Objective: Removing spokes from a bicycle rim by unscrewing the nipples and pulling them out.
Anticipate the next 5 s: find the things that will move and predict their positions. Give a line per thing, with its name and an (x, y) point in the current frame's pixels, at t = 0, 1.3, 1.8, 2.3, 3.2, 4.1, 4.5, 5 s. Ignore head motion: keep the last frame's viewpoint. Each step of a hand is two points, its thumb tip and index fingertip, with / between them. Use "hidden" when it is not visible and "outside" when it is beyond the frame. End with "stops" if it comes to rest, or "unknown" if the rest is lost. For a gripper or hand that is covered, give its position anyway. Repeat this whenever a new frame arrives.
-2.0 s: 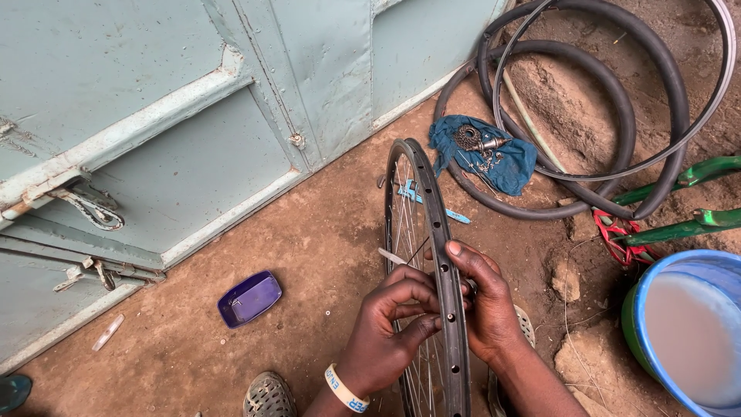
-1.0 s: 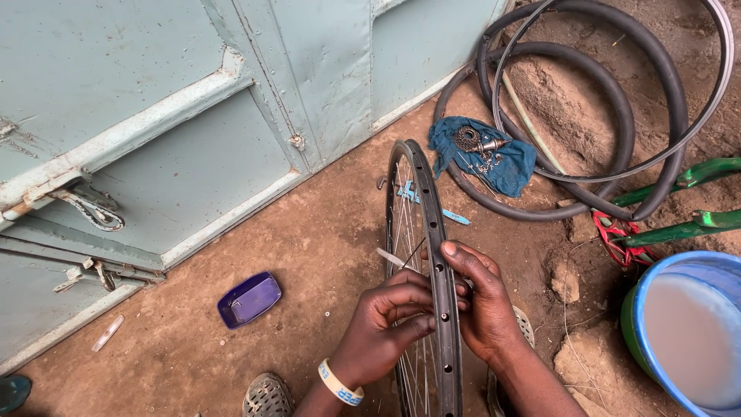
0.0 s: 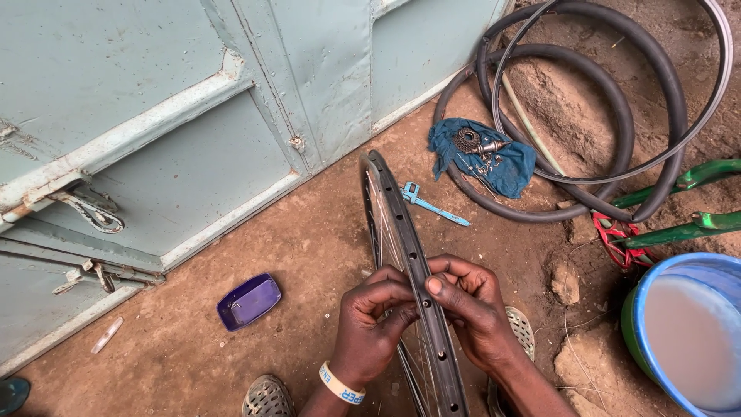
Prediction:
black spoked bicycle wheel: (413, 284) (412, 281) (400, 282) (361, 282) (378, 282) (373, 283) (368, 278) (368, 273)
round silver spoke wrench: hidden hidden hidden (421, 273) (393, 267) (403, 261) stops
left hand: (424, 305)/(426, 302) (411, 281)/(416, 288) (388, 259)/(399, 271) (358, 296)/(353, 285) (376, 246)/(385, 263) (380, 228)/(376, 234) (367, 226)/(366, 230) (362, 220)/(362, 226)
right hand: (428, 283)/(415, 278) (427, 259)/(415, 261) (435, 250)/(435, 261) (406, 282)/(415, 258) (396, 260)/(399, 249) (406, 264)/(409, 248) (409, 270)/(414, 249) (407, 276)/(414, 247)

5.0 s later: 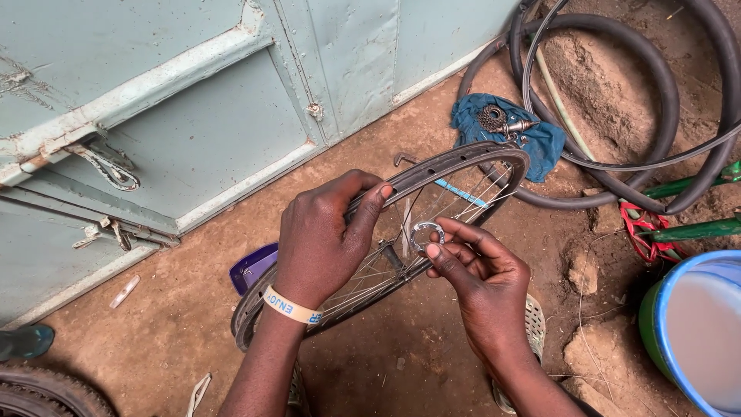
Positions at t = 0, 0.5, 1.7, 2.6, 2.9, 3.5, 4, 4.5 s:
black spoked bicycle wheel: (388, 246) (391, 247) (394, 250) (399, 246) (403, 249) (406, 244) (415, 246) (411, 249)
round silver spoke wrench: (427, 237) (434, 241) (428, 226) (427, 222) (431, 223) (438, 222) (445, 231) (441, 232)
left hand: (386, 190)/(384, 197) (393, 194)/(394, 200) (402, 197)/(414, 214) (400, 193)/(415, 206) (407, 196)/(419, 212) (419, 202)/(414, 221) (431, 209)/(413, 232) (425, 208)/(433, 207)
right hand: (428, 252)/(437, 223) (444, 241)/(442, 223) (431, 228)/(434, 211) (438, 225)/(436, 203) (422, 232)/(428, 209) (438, 225)/(448, 211) (453, 221)/(431, 214) (424, 240)/(421, 215)

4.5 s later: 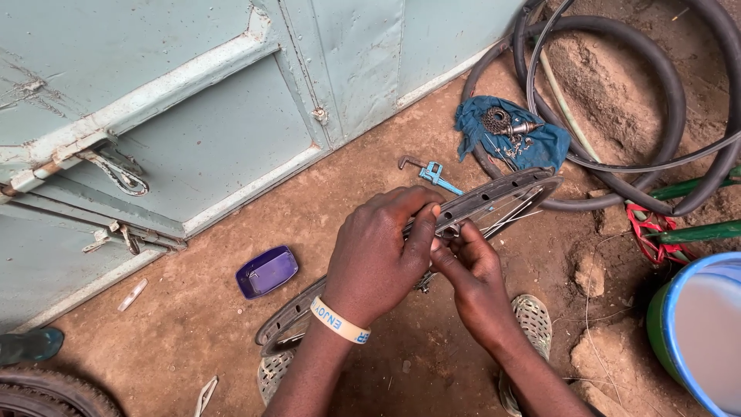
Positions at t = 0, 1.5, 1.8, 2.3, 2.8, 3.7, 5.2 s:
round silver spoke wrench: (448, 235) (449, 229) (459, 238) (432, 240) (449, 233) (446, 236) (445, 243)
left hand: (433, 212)/(441, 211) (433, 206)/(435, 222) (445, 214)/(445, 226) (422, 204)/(425, 221) (437, 209)/(427, 223) (429, 206)/(434, 223) (432, 211)/(438, 209)
right hand: (431, 243)/(427, 219) (447, 236)/(452, 216) (462, 229)/(473, 228) (428, 248)/(457, 212) (457, 231)/(470, 222) (456, 226)/(459, 212) (433, 253)/(450, 214)

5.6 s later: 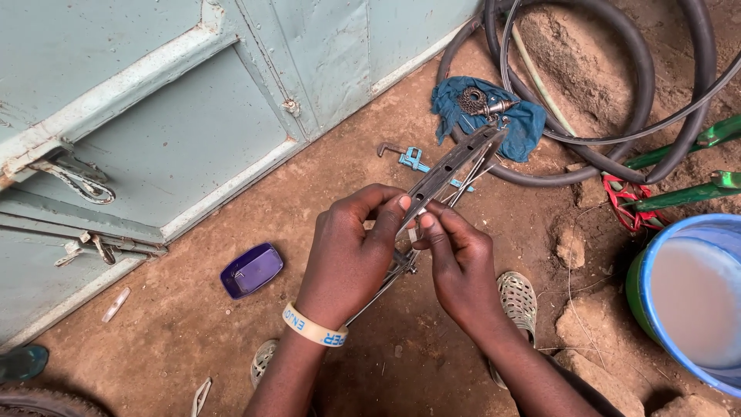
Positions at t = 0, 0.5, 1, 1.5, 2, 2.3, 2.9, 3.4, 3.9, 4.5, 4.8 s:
black spoked bicycle wheel: (403, 237) (405, 235) (404, 234) (399, 233) (402, 235) (400, 236) (390, 242) (409, 241) (413, 234) (422, 225) (415, 226)
round silver spoke wrench: (419, 221) (428, 223) (420, 226) (414, 228) (420, 228) (423, 228) (407, 222) (431, 224) (418, 233) (434, 220) (419, 234)
left hand: (400, 195)/(415, 200) (403, 195)/(413, 191) (400, 193)/(411, 203) (396, 193)/(409, 202) (399, 199)/(407, 210) (397, 197)/(404, 190) (388, 202)/(398, 213) (410, 213)/(413, 201) (403, 205)/(411, 210) (407, 218)/(410, 202) (404, 214)/(407, 208)
right hand: (429, 221)/(416, 201) (442, 206)/(427, 195) (430, 215)/(423, 197) (423, 219)/(418, 193) (433, 210)/(435, 195) (437, 207)/(425, 192) (414, 226)/(404, 199) (440, 209)/(427, 200) (425, 234)/(426, 203) (439, 210)/(423, 210) (408, 242)/(424, 203)

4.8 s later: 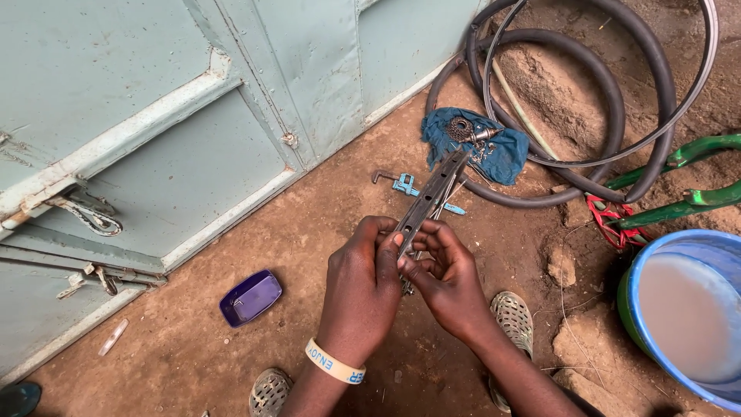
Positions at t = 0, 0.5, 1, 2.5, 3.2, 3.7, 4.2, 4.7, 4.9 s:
round silver spoke wrench: (410, 256) (421, 253) (409, 256) (417, 251) (404, 255) (425, 254) (410, 249) (411, 256) (406, 254)
left hand: (395, 238)/(398, 233) (407, 240)/(405, 248) (391, 237)/(399, 233) (399, 239)/(400, 239) (391, 235)/(395, 238) (404, 250)/(404, 240) (390, 236)/(390, 232) stops
right hand: (401, 264)/(414, 227) (423, 240)/(429, 237) (402, 268)/(414, 227) (421, 243)/(425, 227) (408, 252)/(407, 231) (428, 243)/(422, 239) (415, 246)/(408, 229) (418, 244)/(413, 229) (400, 261)/(409, 229)

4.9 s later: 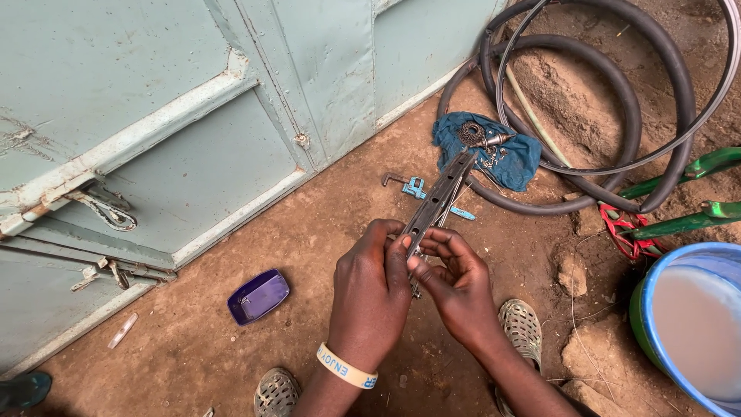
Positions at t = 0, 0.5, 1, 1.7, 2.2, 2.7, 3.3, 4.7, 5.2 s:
black spoked bicycle wheel: (411, 253) (423, 257) (408, 254) (414, 255) (431, 257) (421, 273) (410, 280) (447, 290) (435, 285)
round silver spoke wrench: (418, 258) (433, 261) (415, 252) (418, 266) (437, 267) (437, 267) hidden hidden hidden
left hand: (400, 241)/(404, 235) (415, 250)/(421, 242) (398, 241)/(406, 242) (404, 247)/(406, 236) (420, 255)/(422, 248) (425, 253)/(438, 258) (404, 248)/(421, 250) (470, 317)/(466, 318) (445, 311)/(440, 292)
right hand: (412, 265)/(422, 233) (436, 246)/(439, 237) (418, 257)/(413, 237) (419, 263)/(426, 235) (438, 249)/(440, 240) (441, 256)/(443, 242) (426, 259)/(433, 244) (461, 249)/(473, 283) (456, 252)/(459, 278)

